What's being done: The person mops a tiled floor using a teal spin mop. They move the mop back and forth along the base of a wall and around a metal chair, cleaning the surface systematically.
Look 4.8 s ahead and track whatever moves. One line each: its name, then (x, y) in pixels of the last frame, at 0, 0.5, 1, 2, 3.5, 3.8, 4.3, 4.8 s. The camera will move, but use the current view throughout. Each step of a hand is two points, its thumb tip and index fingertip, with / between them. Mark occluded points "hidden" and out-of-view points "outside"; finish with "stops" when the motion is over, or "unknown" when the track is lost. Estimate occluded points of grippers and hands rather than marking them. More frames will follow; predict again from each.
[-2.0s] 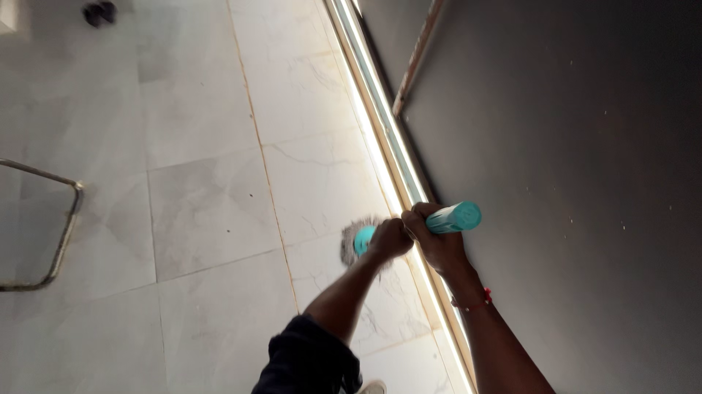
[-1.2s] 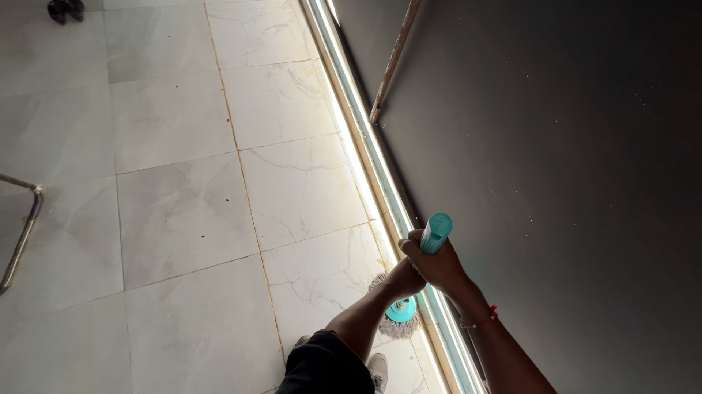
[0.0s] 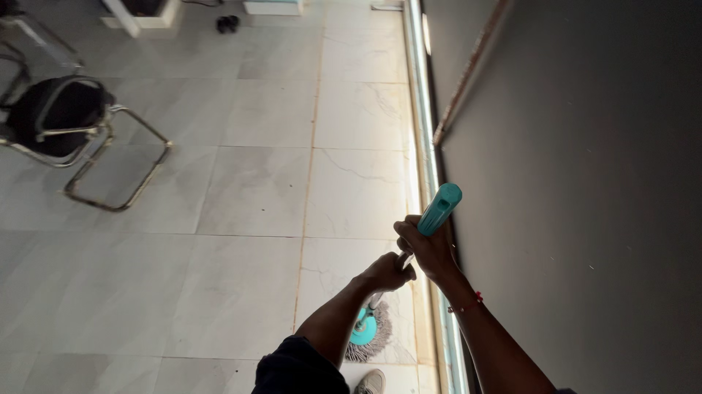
teal spin mop: (401, 263) (368, 258) (341, 276) (320, 309) (236, 349) (251, 346) (283, 334) (243, 323)
left hand: (411, 275)/(408, 277) (380, 264)/(380, 262) (351, 285)/(356, 289) (330, 309)/(331, 306) (254, 350)/(263, 350) (262, 343)/(269, 337) (303, 320)/(302, 317) (260, 315)/(261, 317)
right hand: (398, 226)/(416, 242) (359, 262)/(377, 277) (334, 244)/(349, 261) (306, 298)/(313, 318) (212, 317)/(232, 330) (237, 325)/(250, 346) (270, 351)/(270, 359) (210, 314)/(229, 331)

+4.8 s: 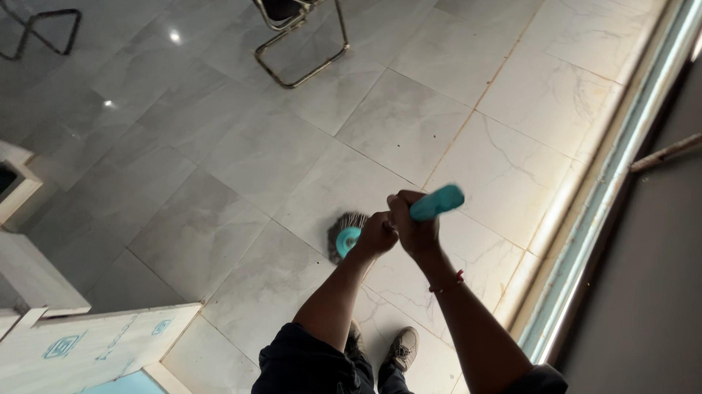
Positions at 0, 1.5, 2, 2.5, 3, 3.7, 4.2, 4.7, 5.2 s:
teal spin mop: (393, 223) (314, 243) (328, 223) (337, 240) (376, 247) (473, 280) (514, 302) (535, 284) (529, 314)
left hand: (395, 227)/(394, 229) (324, 254)/(335, 247) (335, 232)/(348, 225) (349, 243)/(355, 245) (384, 251)/(393, 254) (471, 277)/(475, 280) (514, 310)/(510, 309) (526, 281)/(533, 290) (520, 333)/(521, 336)
right hand: (392, 198)/(401, 221) (322, 201)/(332, 221) (324, 208)/(323, 229) (328, 213)/(331, 235) (369, 233)/(366, 257) (499, 266)/(489, 282) (548, 279)/(543, 302) (571, 274)/(555, 296) (560, 287)/(547, 309)

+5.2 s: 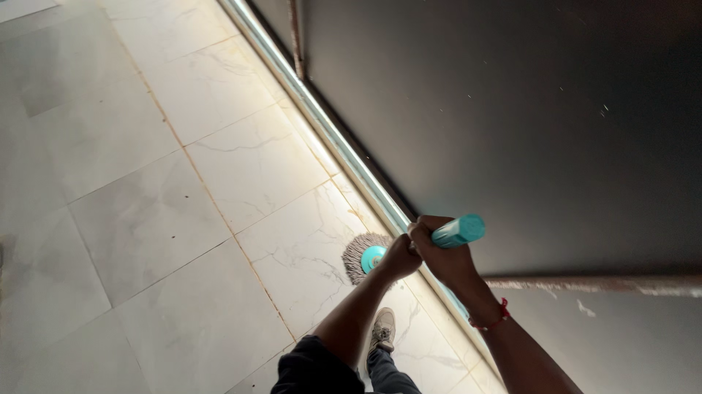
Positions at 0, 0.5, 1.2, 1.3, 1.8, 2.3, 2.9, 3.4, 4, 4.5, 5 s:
teal spin mop: (414, 245) (407, 248) (482, 283) (499, 289) (478, 282) (419, 274) (449, 286) (408, 277) (454, 298) (416, 250) (476, 287)
left hand: (419, 250)/(421, 249) (412, 245)/(410, 246) (479, 284)/(482, 279) (494, 294)/(496, 287) (468, 280)/(471, 272) (427, 274)/(426, 269) (452, 286)/(449, 273) (412, 275)/(410, 274) (462, 294)/(460, 279) (429, 249)/(427, 243) (485, 285)/(483, 281)
right hand: (411, 227)/(423, 248) (403, 240)/(415, 258) (493, 279)/(508, 299) (512, 281)/(524, 302) (490, 274)/(495, 288) (429, 278)/(436, 290) (450, 260)/(460, 272) (413, 273)/(431, 291) (449, 263)/(459, 273) (413, 239)/(421, 250) (477, 265)/(487, 282)

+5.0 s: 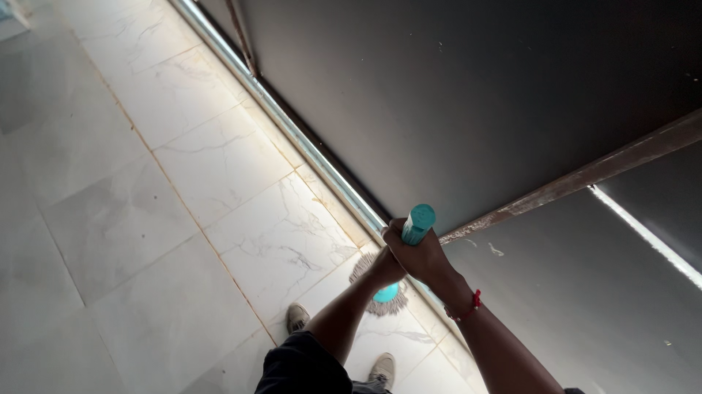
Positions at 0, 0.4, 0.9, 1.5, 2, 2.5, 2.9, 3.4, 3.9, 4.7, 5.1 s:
teal spin mop: (398, 257) (388, 255) (292, 264) (245, 284) (205, 286) (172, 334) outside outside (141, 365) outside outside
left hand: (417, 257)/(417, 254) (397, 258)/(396, 253) (298, 260)/(305, 257) (261, 286)/(264, 283) (225, 284)/(223, 277) (197, 324)/(198, 313) (193, 385)/(197, 379) (184, 374)/(186, 371) (171, 342)/(164, 334) (173, 389)/(173, 378) (161, 375)/(156, 372)
right hand: (383, 232)/(394, 247) (375, 237)/(388, 252) (280, 262)/(293, 281) (217, 246)/(236, 256) (181, 285)/(202, 290) (119, 346)/(142, 334) outside outside outside/(111, 386) outside outside

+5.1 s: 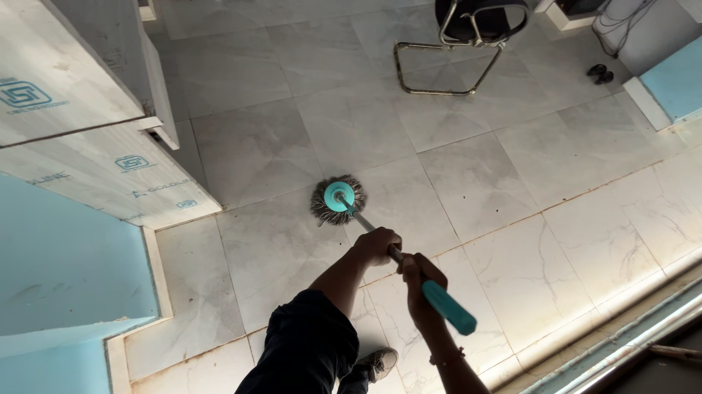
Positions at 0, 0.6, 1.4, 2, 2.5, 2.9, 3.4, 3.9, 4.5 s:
teal spin mop: (393, 252) (347, 244) (418, 251) (391, 246) (243, 248) (256, 250) (350, 241) (222, 265) (258, 293)
left hand: (391, 255)/(394, 252) (345, 255)/(346, 253) (421, 254)/(413, 254) (389, 257)/(390, 252) (257, 249)/(264, 242) (273, 254)/(276, 245) (346, 251)/(354, 240) (227, 269)/(234, 261) (268, 292)/(274, 282)
right hand: (407, 259)/(397, 264) (361, 222)/(371, 242) (425, 234)/(432, 259) (389, 227)/(404, 247) (224, 232)/(239, 249) (235, 221)/(248, 244) (354, 226)/(355, 249) (207, 257)/(219, 273) (240, 278)/(254, 302)

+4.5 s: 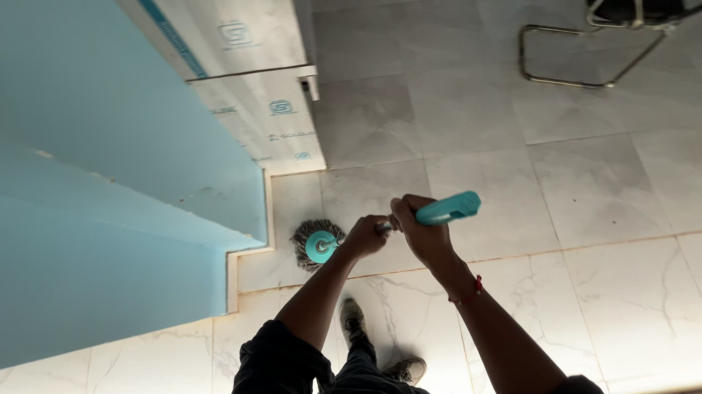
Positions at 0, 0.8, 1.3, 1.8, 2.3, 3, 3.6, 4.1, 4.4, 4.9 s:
teal spin mop: (387, 227) (573, 337) (519, 322) (535, 330) (505, 298) (526, 300) (525, 308) (522, 327) (548, 334) (523, 310)
left hand: (385, 234)/(391, 227) (553, 342)/(546, 337) (496, 331)/(495, 334) (518, 333)/(526, 326) (494, 309)/(489, 306) (523, 314)/(510, 306) (512, 318)/(502, 310) (513, 334)/(500, 326) (527, 336)/(529, 338) (508, 324)/(496, 319)
right hand: (392, 201)/(400, 224) (623, 321)/(618, 350) (563, 297)/(565, 326) (588, 316)/(575, 340) (541, 268)/(540, 294) (566, 286)/(555, 306) (572, 283)/(571, 310) (559, 319)/(551, 340) (586, 329)/(575, 349) (576, 288)/(579, 314)

